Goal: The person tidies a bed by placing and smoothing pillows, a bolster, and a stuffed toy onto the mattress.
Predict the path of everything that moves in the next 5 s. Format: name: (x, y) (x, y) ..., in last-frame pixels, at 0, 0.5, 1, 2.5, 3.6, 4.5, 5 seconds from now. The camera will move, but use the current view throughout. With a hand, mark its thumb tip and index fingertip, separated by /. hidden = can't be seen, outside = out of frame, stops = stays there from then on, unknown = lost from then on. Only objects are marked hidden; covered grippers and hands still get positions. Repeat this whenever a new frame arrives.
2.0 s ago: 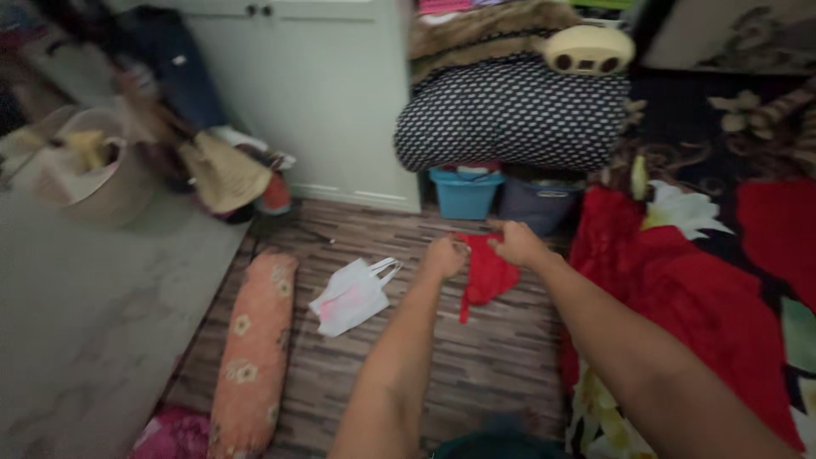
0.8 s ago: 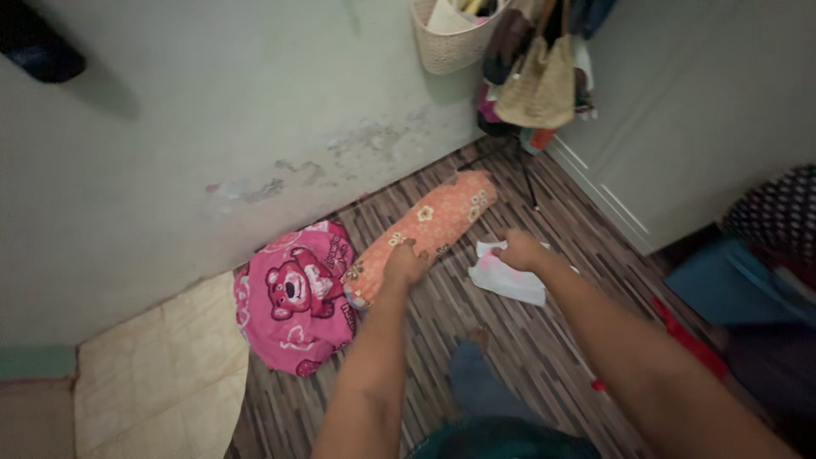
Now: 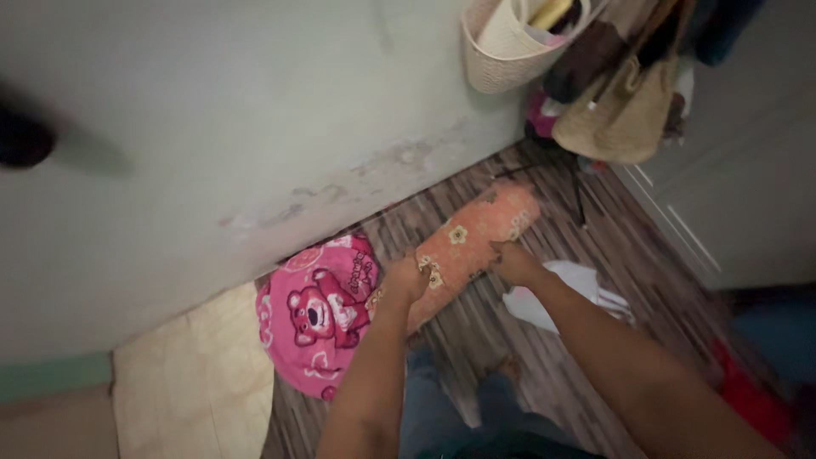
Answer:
orange floral bolster: (456, 258) (456, 258) (462, 261) (654, 353) outside outside outside
left hand: (427, 269)/(410, 251) (438, 247)/(432, 225) (451, 264)/(437, 243) (640, 336)/(666, 328) unknown
right hand: (489, 262)/(490, 239) (490, 257)/(497, 241) (479, 266)/(491, 258) (643, 402)/(664, 421) outside outside outside

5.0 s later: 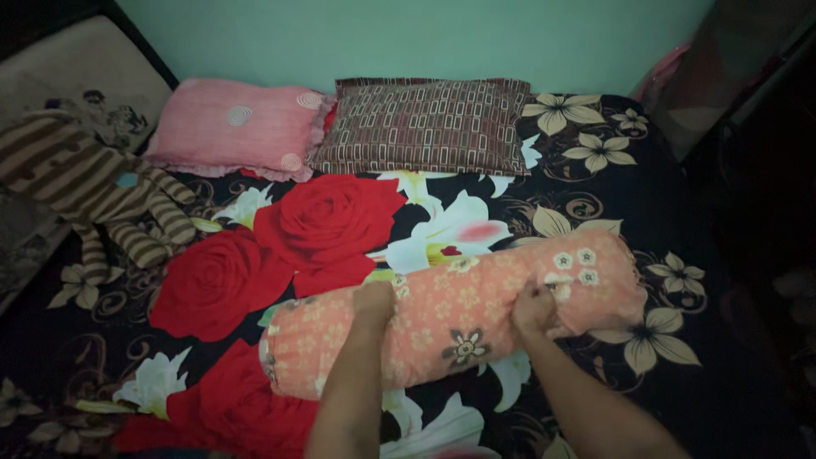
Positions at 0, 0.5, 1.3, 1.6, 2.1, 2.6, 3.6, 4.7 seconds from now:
orange floral bolster: (453, 316) (457, 230) (452, 262) (425, 245) (461, 242) (334, 175) stops
brown rectangle-patterned pillow: (425, 126) (425, 126) (425, 126) (425, 126) (425, 126) (425, 126) (395, 98) (219, 34)
left hand: (389, 297)/(386, 296) (404, 270)/(400, 272) (430, 275)/(414, 256) (399, 253)/(366, 239) (363, 231)/(350, 225) (340, 168)/(337, 167) (335, 106)/(319, 100) (156, 11)/outside
right hand: (531, 283)/(534, 294) (525, 137)/(541, 132) (473, 232)/(489, 229) (432, 190)/(443, 186) (460, 200)/(463, 201) (412, 183)/(423, 185) (439, 100)/(472, 95) (297, 47)/(302, 21)

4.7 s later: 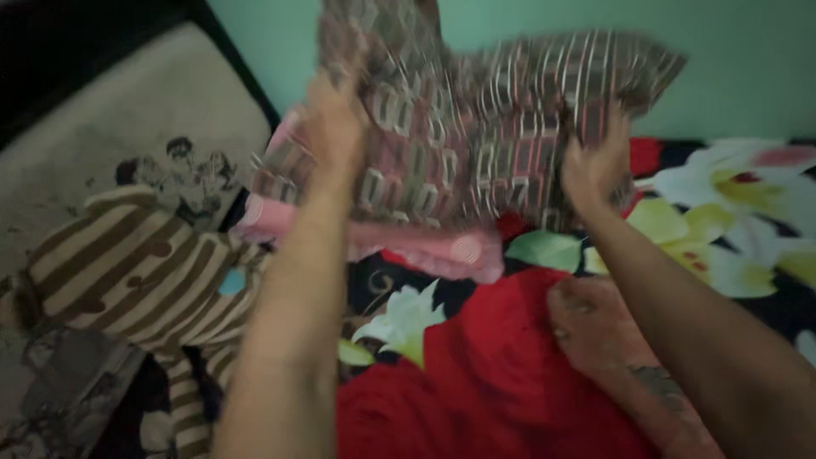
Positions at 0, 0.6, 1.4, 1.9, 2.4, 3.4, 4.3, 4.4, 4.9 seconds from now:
orange floral bolster: (618, 357) (618, 357) (618, 357) (618, 357) (618, 357) (618, 357) outside outside outside
brown rectangle-patterned pillow: (465, 134) (385, 196) (397, 194) (379, 191) (393, 184) (376, 186) (394, 200) stops
left hand: (349, 94)/(361, 42) (301, 206)/(263, 204) (275, 219)/(281, 237) (313, 236)/(278, 212) (325, 189)/(307, 165) (319, 188)/(294, 161) (706, 414)/(644, 347) (709, 390)/(658, 347) (637, 331)/(632, 333)
right hand: (572, 141)/(607, 99) (459, 222)/(507, 219) (482, 216)/(503, 213) (482, 168)/(491, 137) (397, 193)/(415, 159) (439, 175)/(460, 143) outside outside outside

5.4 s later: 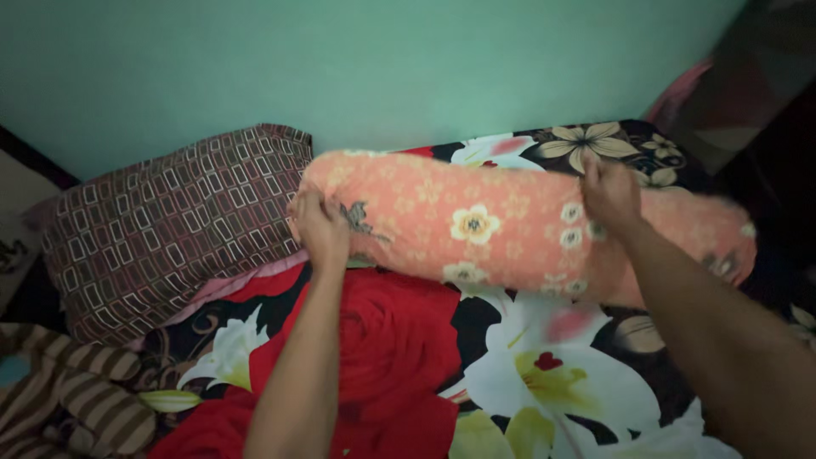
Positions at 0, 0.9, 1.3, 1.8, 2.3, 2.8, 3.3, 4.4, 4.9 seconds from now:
orange floral bolster: (523, 229) (503, 181) (495, 204) (522, 204) (522, 204) (522, 204) (522, 204) hidden hidden
left hand: (330, 201)/(323, 199) (399, 208)/(402, 178) (411, 241)/(412, 210) (445, 304)/(424, 262) (476, 437)/(436, 385) outside outside unknown
right hand: (582, 154)/(588, 182) (563, 162)/(594, 131) (554, 196)/(556, 169) (526, 273)/(526, 245) (555, 376)/(548, 334) outside/(473, 416) outside unknown

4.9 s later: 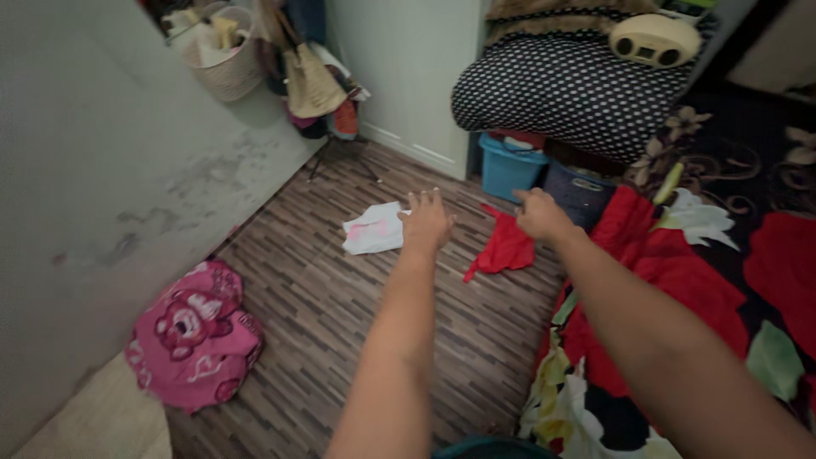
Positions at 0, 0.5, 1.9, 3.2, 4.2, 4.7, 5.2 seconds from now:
left hand: (454, 220)/(434, 188) (348, 254)/(320, 230) (192, 302)/(171, 295) (312, 164)/(316, 147) (434, 132)/(441, 119) (488, 115)/(490, 110) (554, 115)/(557, 110)
right hand: (518, 209)/(516, 192) (410, 228)/(405, 211) (254, 261)/(250, 246) (376, 194)/(387, 183) (463, 169)/(479, 162) (516, 161)/(537, 157) (574, 171)/(597, 171)

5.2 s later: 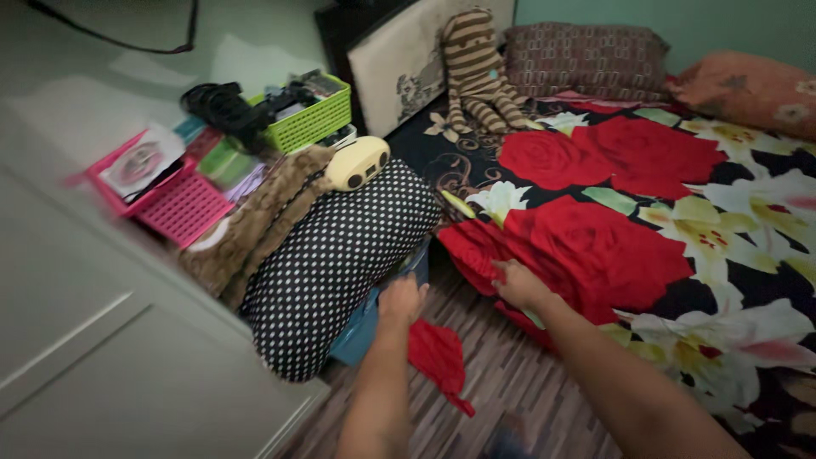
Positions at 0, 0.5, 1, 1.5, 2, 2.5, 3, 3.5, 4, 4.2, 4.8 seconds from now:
striped stuffed bear: (477, 73) (477, 73) (477, 73) (477, 73) (483, 77) (486, 79) (456, 89) (450, 98) (461, 100) (458, 106) (444, 110)
left hand: (426, 285)/(411, 280) (476, 192)/(465, 191) (486, 149)/(475, 147) (469, 109)/(460, 111) (470, 69)/(448, 66) (461, 65)/(459, 61) (435, 78)/(429, 74) (469, 94)/(463, 93) (498, 114)/(496, 109) (497, 118)/(495, 117) (512, 71)/(502, 76)
right hand: (496, 283)/(497, 262) (532, 191)/(532, 179) (534, 156)/(534, 144) (520, 139)/(522, 131) (497, 128)/(518, 111) (507, 128)/(517, 119) (500, 126)/(503, 121) (499, 141)/(502, 147) (525, 129)/(528, 116) (534, 132)/(535, 124) (586, 94)/(594, 104)

